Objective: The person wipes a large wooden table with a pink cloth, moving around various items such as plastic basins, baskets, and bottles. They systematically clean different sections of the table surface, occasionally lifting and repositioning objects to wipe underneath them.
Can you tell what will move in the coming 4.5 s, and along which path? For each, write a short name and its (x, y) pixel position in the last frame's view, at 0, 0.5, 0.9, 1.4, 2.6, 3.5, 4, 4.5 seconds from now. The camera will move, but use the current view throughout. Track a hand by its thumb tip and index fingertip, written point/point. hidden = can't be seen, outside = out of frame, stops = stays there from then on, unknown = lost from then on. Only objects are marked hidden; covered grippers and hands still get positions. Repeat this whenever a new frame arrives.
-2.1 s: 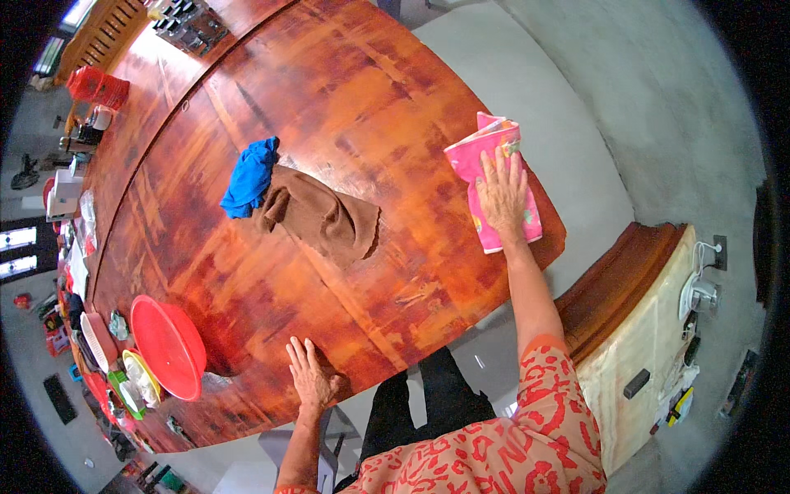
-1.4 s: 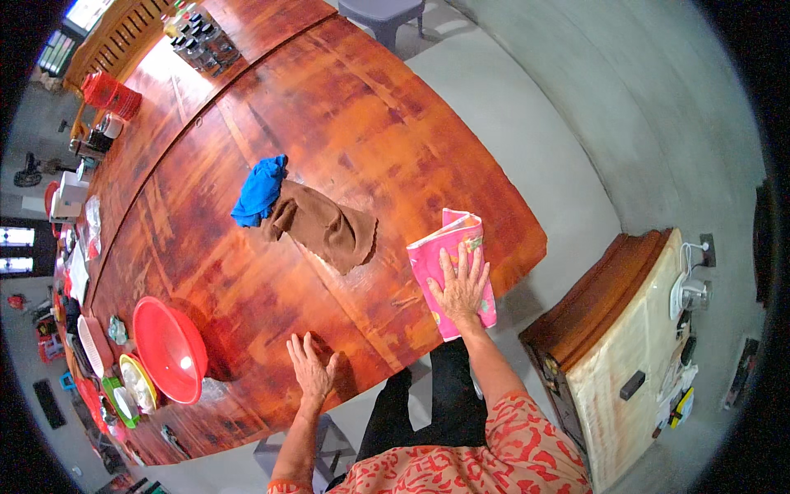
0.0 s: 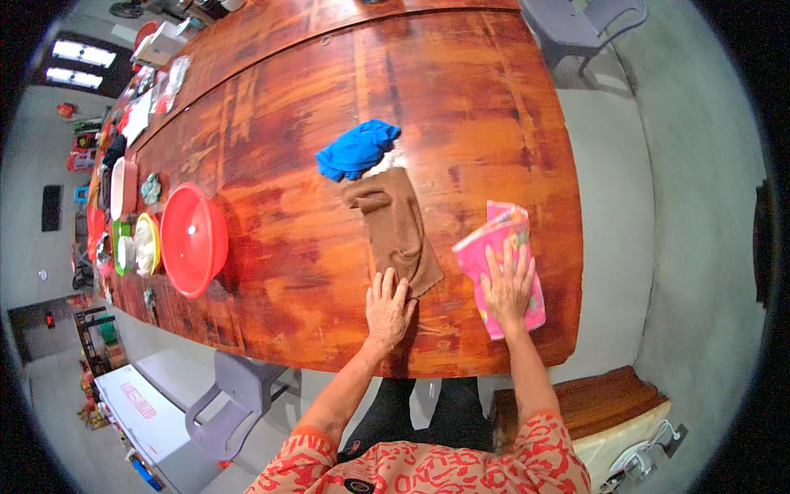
pink patterned cloth: (501, 268) (471, 280) (477, 204) (478, 220) (397, 283) (367, 282) (379, 234) (354, 305)
brown cloth: (396, 228) (385, 244) (383, 237) (343, 200) (289, 198) (286, 208) stops
blue cloth: (357, 151) (357, 151) (357, 151) (357, 151) (336, 171) (311, 172) stops
left hand: (413, 302)/(404, 280) (400, 302)/(379, 277) (379, 293)/(373, 280) (314, 209)/(299, 188) (339, 197)/(332, 179) (334, 304)/(308, 285) (364, 337)/(315, 303) (337, 324)/(305, 301)
right hand: (481, 278)/(489, 249) (452, 292)/(458, 263) (458, 210)/(461, 178) (460, 229)/(456, 200) (382, 299)/(370, 275) (351, 299)/(339, 276) (357, 241)/(352, 217) (336, 318)/(329, 294)

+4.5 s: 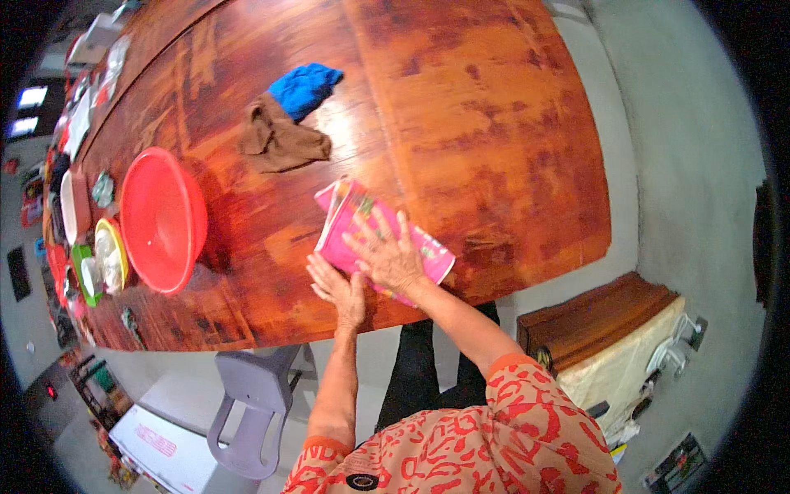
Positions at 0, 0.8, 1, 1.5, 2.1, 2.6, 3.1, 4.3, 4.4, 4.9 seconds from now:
pink patterned cloth: (378, 241) (521, 243) (558, 231) (549, 189) (539, 104) (506, 166) (469, 151) (479, 200) (490, 197) (512, 94)
brown cloth: (279, 138) (279, 138) (279, 138) (279, 138) (279, 138) (279, 138) (279, 138) (387, 214) (378, 215) (484, 182)
left hand: (361, 270)/(314, 254) (361, 265)/(306, 244) (383, 263)/(331, 239) (497, 235)/(442, 196) (504, 243)/(451, 203) (507, 238)/(449, 204) (475, 245)/(450, 212) (434, 249)/(409, 228) (425, 241)/(395, 226) (494, 212)/(488, 195)
right hand: (359, 263)/(346, 234) (500, 254)/(508, 226) (539, 243)/(548, 215) (529, 210)/(529, 178) (521, 113)/(515, 85) (490, 195)/(478, 162) (451, 184)/(438, 154) (462, 223)/(450, 194) (474, 220)/(462, 194) (495, 112)/(486, 85)

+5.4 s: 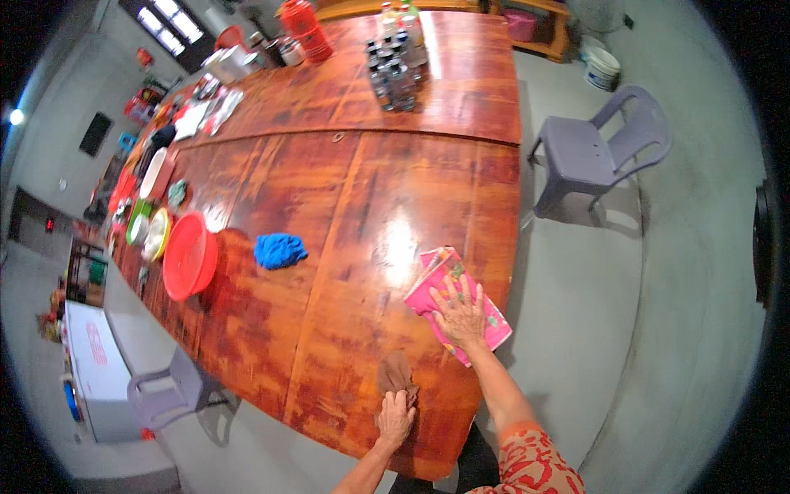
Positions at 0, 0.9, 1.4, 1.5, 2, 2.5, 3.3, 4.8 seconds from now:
pink patterned cloth: (456, 304) (452, 304) (451, 225) (450, 213) (449, 236) (449, 300) (398, 236) (386, 222)
brown cloth: (396, 380) (434, 366) (433, 330) (433, 328) (427, 330) (420, 337) (421, 341) (428, 328)
left hand: (414, 408)/(406, 394) (434, 382)/(427, 387) (427, 350)/(425, 345) (427, 345)/(425, 342) (440, 328)/(424, 336) (439, 327)/(424, 332) (448, 333)/(435, 337) (446, 338)/(431, 341)
right hand: (435, 314)/(434, 289) (442, 325)/(428, 307) (441, 241)/(428, 224) (440, 228)/(428, 211) (439, 249)/(428, 230) (441, 318)/(428, 299) (389, 249)/(375, 235) (377, 240)/(363, 228)

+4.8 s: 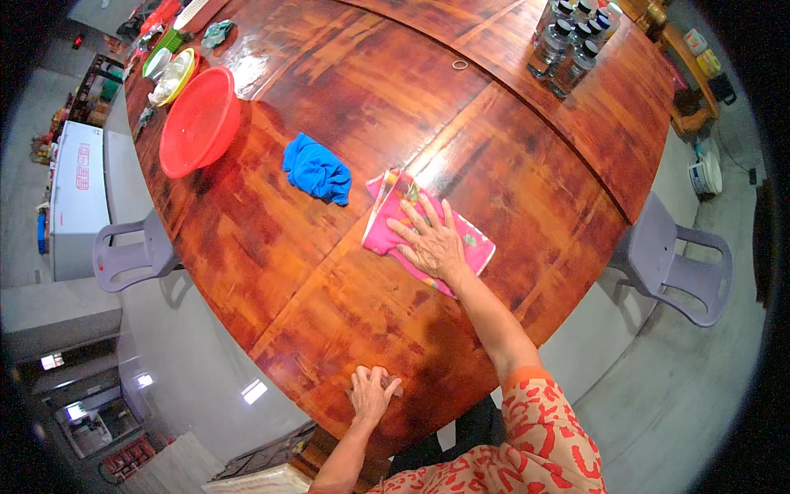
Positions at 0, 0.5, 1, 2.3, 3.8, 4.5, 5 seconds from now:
pink patterned cloth: (423, 231) (466, 220) (444, 349) (492, 226) (499, 324) (544, 267) (570, 228)
brown cloth: (384, 385) (385, 381) (384, 373) (377, 384) (427, 360) (442, 337) (465, 304)
left hand: (399, 381)/(384, 375) (397, 379)/(382, 372) (395, 370)/(380, 363) (389, 380)/(374, 375) (448, 352)/(442, 348) (470, 327)/(462, 322) (493, 286)/(482, 277)
right hand: (399, 246)/(392, 220) (439, 222)/(444, 193) (419, 363)/(417, 341) (464, 233)/(465, 205) (472, 336)/(480, 311) unknown

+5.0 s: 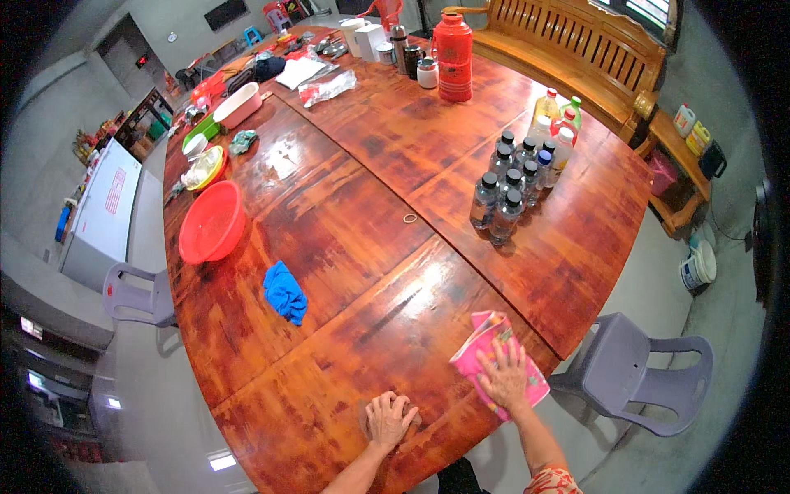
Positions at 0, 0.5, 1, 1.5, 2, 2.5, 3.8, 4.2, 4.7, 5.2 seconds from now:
pink patterned cloth: (499, 364) (478, 340) (459, 297) (435, 378) (418, 376) (441, 291) (436, 458) (495, 373) (489, 414) (497, 373)
brown cloth: (388, 420) (387, 418) (384, 421) (372, 426) (366, 432) (361, 437) (354, 455) (404, 438) (414, 425) (406, 430)
left hand: (416, 410)/(406, 401) (420, 413)/(412, 403) (422, 417)/(412, 407) (400, 417)/(394, 408) (385, 428)/(375, 418) (386, 433)/(374, 424) (366, 450)/(355, 437) (413, 436)/(407, 422) (431, 418)/(421, 405) (430, 419)/(421, 406)
right hand: (478, 377)/(480, 354) (458, 354)/(458, 330) (444, 304)/(437, 283) (423, 388)/(409, 376) (402, 390)/(392, 376) (417, 295)/(414, 278) (423, 467)/(421, 454) (483, 353)/(495, 333) (473, 416)/(465, 404) (486, 373)/(483, 354)

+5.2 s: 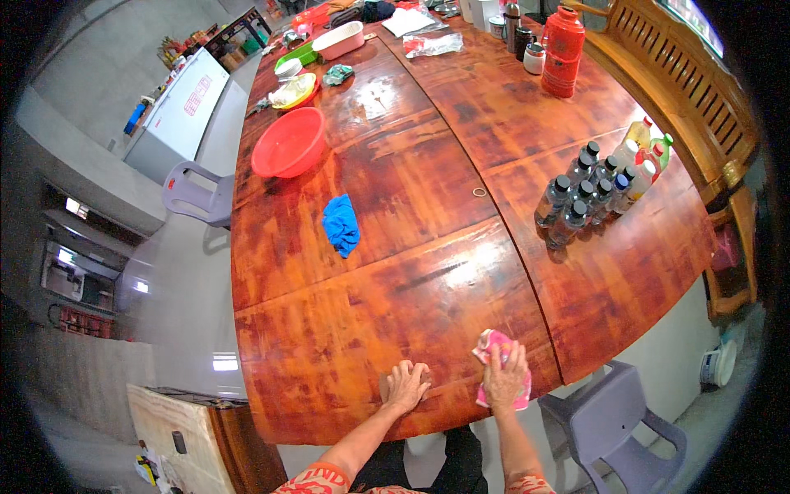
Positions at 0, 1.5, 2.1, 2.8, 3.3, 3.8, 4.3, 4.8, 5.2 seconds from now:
pink patterned cloth: (502, 368) (351, 369) (347, 361) (350, 403) (288, 354) (287, 409) (279, 347) (297, 388) (293, 396)
brown cloth: (402, 387) (310, 412) (314, 418) (308, 433) hidden hidden hidden (270, 451) (283, 436)
left hand: (427, 385)/(424, 369) (320, 417)/(319, 411) (326, 427)/(317, 413) (319, 435)/(316, 430) (306, 454)/(306, 451) (271, 440)/(273, 436) (276, 446)/(277, 445) (278, 428)/(280, 428) (272, 409)/(283, 410)
right hand: (493, 364)/(498, 344) (336, 368)/(328, 353) (332, 360)/(324, 345) (337, 409)/(322, 396) (275, 355)/(267, 341) (277, 415)/(269, 403) (267, 349)/(261, 335) (287, 392)/(278, 373) (272, 426)/(276, 410)

